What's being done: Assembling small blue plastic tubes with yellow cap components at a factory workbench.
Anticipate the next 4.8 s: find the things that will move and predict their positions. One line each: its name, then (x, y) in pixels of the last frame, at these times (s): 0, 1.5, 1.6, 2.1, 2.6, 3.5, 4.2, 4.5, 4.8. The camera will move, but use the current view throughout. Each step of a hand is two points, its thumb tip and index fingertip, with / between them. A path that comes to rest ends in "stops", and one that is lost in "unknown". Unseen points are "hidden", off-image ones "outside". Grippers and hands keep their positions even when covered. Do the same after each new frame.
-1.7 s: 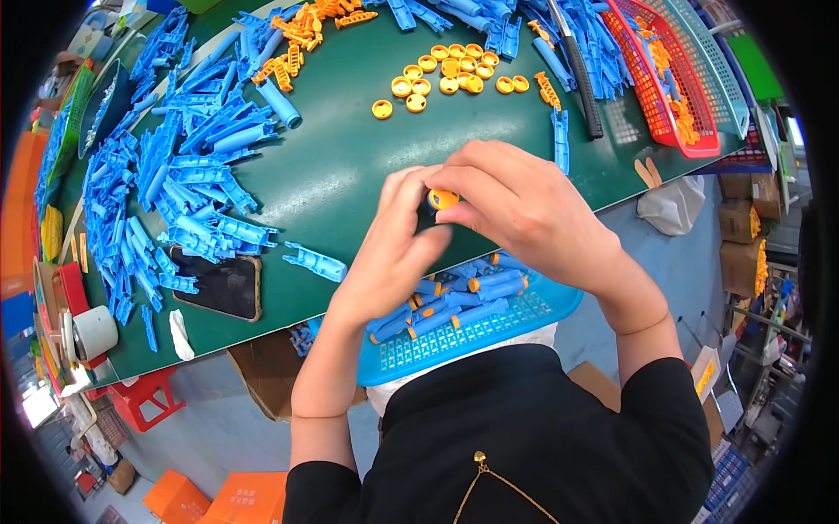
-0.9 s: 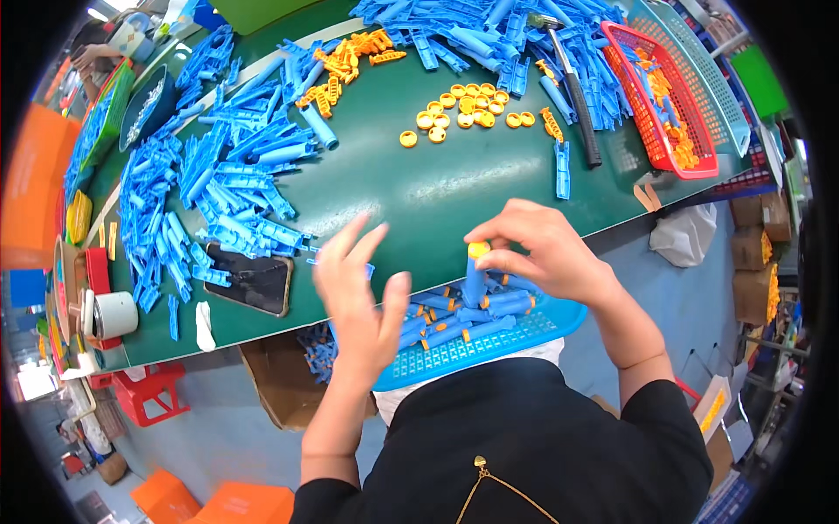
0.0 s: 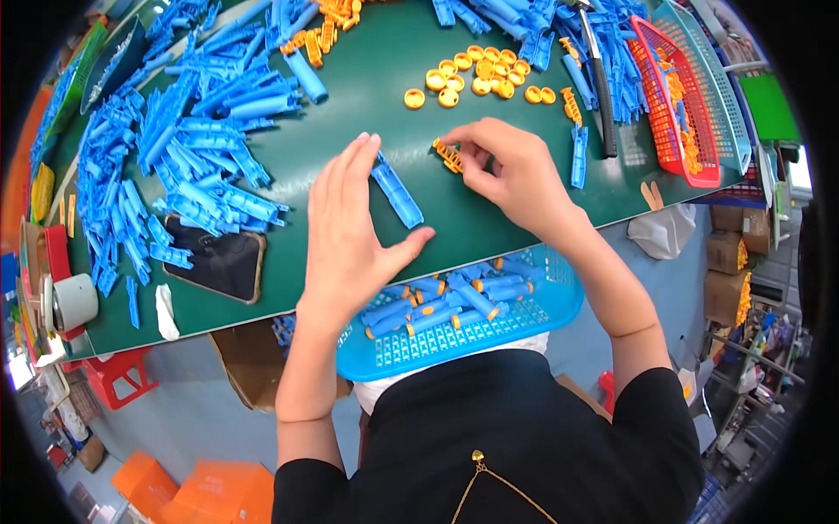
blue tube half shell: (397, 193) (404, 202) (402, 203) (422, 246) (457, 232) (445, 217) (436, 217) (436, 215) (426, 215)
orange ribbed insert: (448, 156) (400, 196) (397, 198) (401, 258) (443, 252) (453, 217) hidden hidden hidden
blue tube half shell: (579, 156) (579, 156) (579, 156) (579, 156) (531, 177) (450, 188) (439, 203) (436, 206) (422, 207)
left hand: (416, 229)/(377, 141) (409, 228)/(378, 146) (409, 226)/(378, 145) (418, 273)/(404, 233) (455, 226)/(472, 211) (422, 200)/(420, 167) (419, 215)/(408, 181) (420, 228)/(389, 190) (439, 231)/(394, 198)
right hand: (463, 158)/(447, 140) (400, 178)/(397, 169) (399, 179)/(394, 169) (429, 264)/(417, 243) (552, 184)/(539, 167) (468, 212)/(460, 175) (448, 239)/(451, 206) (441, 235)/(456, 201) (461, 217)/(457, 195)

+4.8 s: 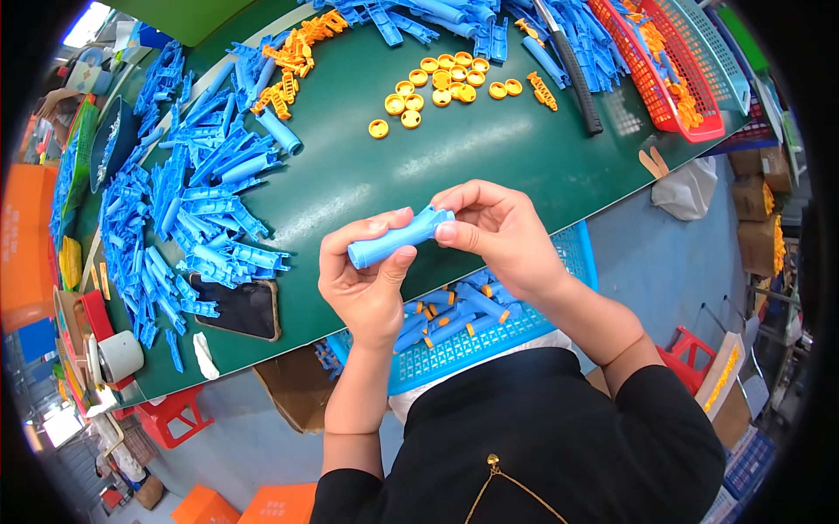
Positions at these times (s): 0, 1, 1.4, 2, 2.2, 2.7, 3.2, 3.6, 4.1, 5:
blue tube half shell: (400, 240) (389, 250) (421, 213) (417, 217) (413, 220) hidden hidden hidden (444, 256) hidden
blue tube half shell: (399, 232) (385, 243) (422, 206) hidden hidden hidden hidden hidden (449, 255) hidden
round yellow cap: (410, 118) (410, 118) (410, 121) (421, 202) (419, 207) (424, 216) (429, 217) (428, 213) (445, 226) hidden
blue tube half shell: (279, 131) (279, 131) (279, 131) (279, 131) (279, 131) (279, 131) (279, 131) (279, 131) (279, 131) (390, 218)
left hand: (417, 252)/(367, 230) (417, 247)/(376, 232) (440, 215)/(422, 202) (434, 217)/(424, 187) (430, 220)/(419, 190) (403, 219)/(444, 195) (410, 225)/(446, 206) (401, 200)/(443, 203) (383, 199)/(401, 171) (412, 259)/(375, 208)
right hand: (439, 234)/(434, 211) (433, 216)/(421, 204) (412, 130)/(422, 112) (435, 219)/(416, 184) (435, 223)/(416, 195) (435, 225)/(420, 206) (436, 237)/(427, 204) (430, 233)/(424, 202) (454, 243)/(449, 219) (444, 182)/(440, 165)

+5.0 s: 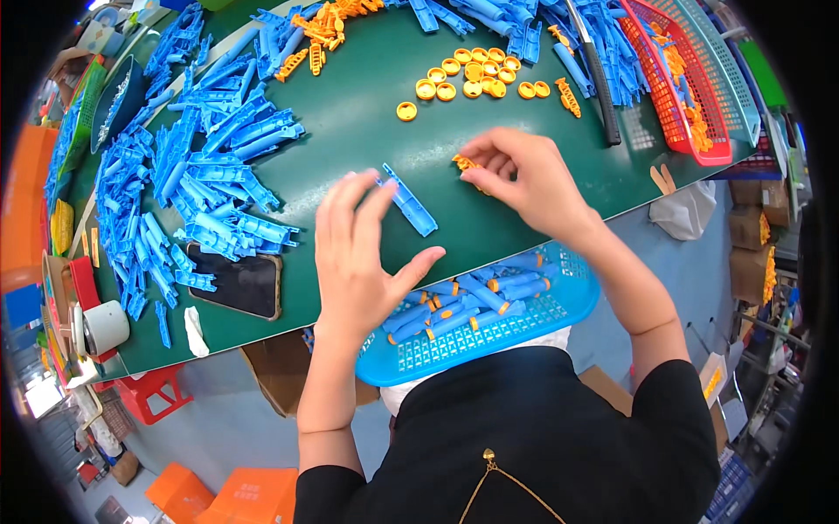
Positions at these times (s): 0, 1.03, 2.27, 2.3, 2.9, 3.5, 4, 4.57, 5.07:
blue tube half shell: (410, 203) hidden (522, 318) (521, 304) (409, 213) (421, 210) (416, 222) (423, 238) (429, 237)
orange ribbed insert: (468, 169) (425, 215) (514, 322) (503, 322) (417, 225) (432, 207) hidden hidden hidden
blue tube half shell: hidden hidden (506, 47) (508, 62) (506, 179) (427, 191) (421, 209) (422, 229) (422, 233)
right hand: (469, 174)/(466, 157) (420, 194)/(421, 185) (537, 65)/(530, 55) (536, 75)/(526, 63) (532, 188)/(517, 157) (454, 220)/(441, 180) (438, 250)/(425, 202) (448, 248)/(448, 212) (474, 228)/(467, 196)

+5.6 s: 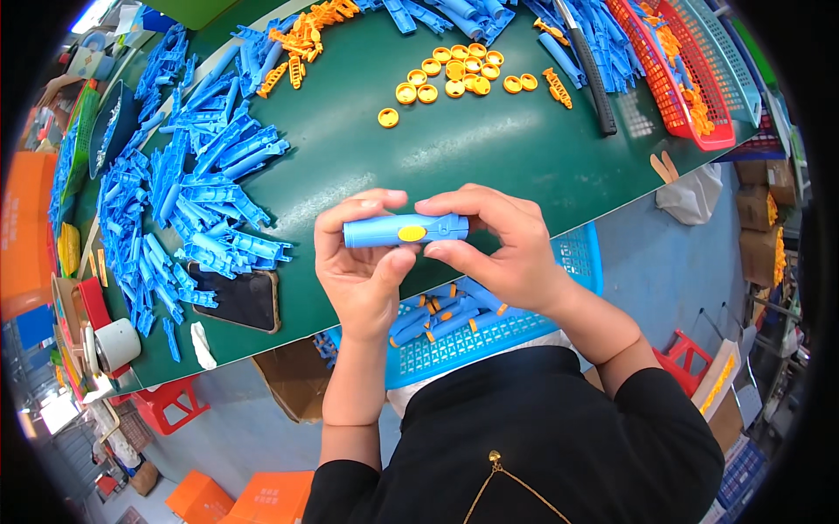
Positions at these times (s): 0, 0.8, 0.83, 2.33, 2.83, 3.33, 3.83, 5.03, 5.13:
blue tube half shell: (404, 232) (448, 235) (449, 235) (501, 324) (501, 324) (498, 323) (357, 300) (474, 260) (475, 263)
orange ribbed insert: (412, 233) (453, 238) (454, 238) hidden hidden hidden hidden hidden hidden
blue tube half shell: (404, 223) (474, 235) (475, 235) (501, 319) (501, 319) (493, 319) (350, 295) hidden hidden
round yellow cap: (528, 83) (528, 83) (528, 83) hidden hidden hidden hidden (496, 255) (499, 256)
left hand: (403, 251)/(361, 212) (455, 257)/(478, 234) (454, 252)/(478, 228) (428, 261)/(393, 190) (473, 315)/(473, 281) (490, 352)/(491, 324) (359, 310)/(333, 278) (488, 266)/(488, 231) (488, 268)/(489, 233)
right hand: (426, 265)/(422, 215) (458, 252)/(455, 223) (462, 252)/(461, 223) (460, 180)/(451, 163) (461, 182)/(462, 168) (550, 97)/(546, 72) (518, 91)/(517, 82) (490, 272)/(499, 240) (493, 273)/(501, 241)

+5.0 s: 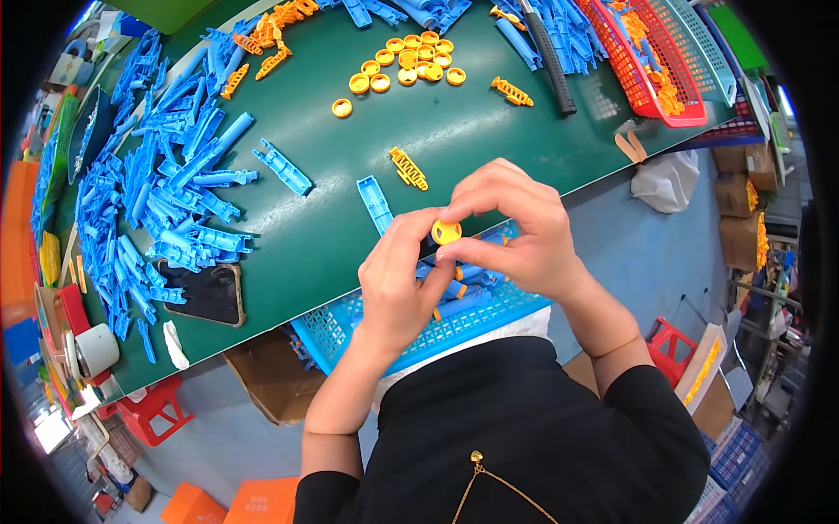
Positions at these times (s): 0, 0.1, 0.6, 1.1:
round yellow cap: (446, 232) (448, 233) (454, 237) (459, 290)
left hand: (447, 250)/(442, 213) (447, 252)/(442, 214) (441, 227)/(466, 211) (472, 281)/(463, 250)
right hand: (445, 253)/(450, 219) (447, 253)/(452, 220) (450, 251)/(454, 221) (450, 218)/(438, 195)

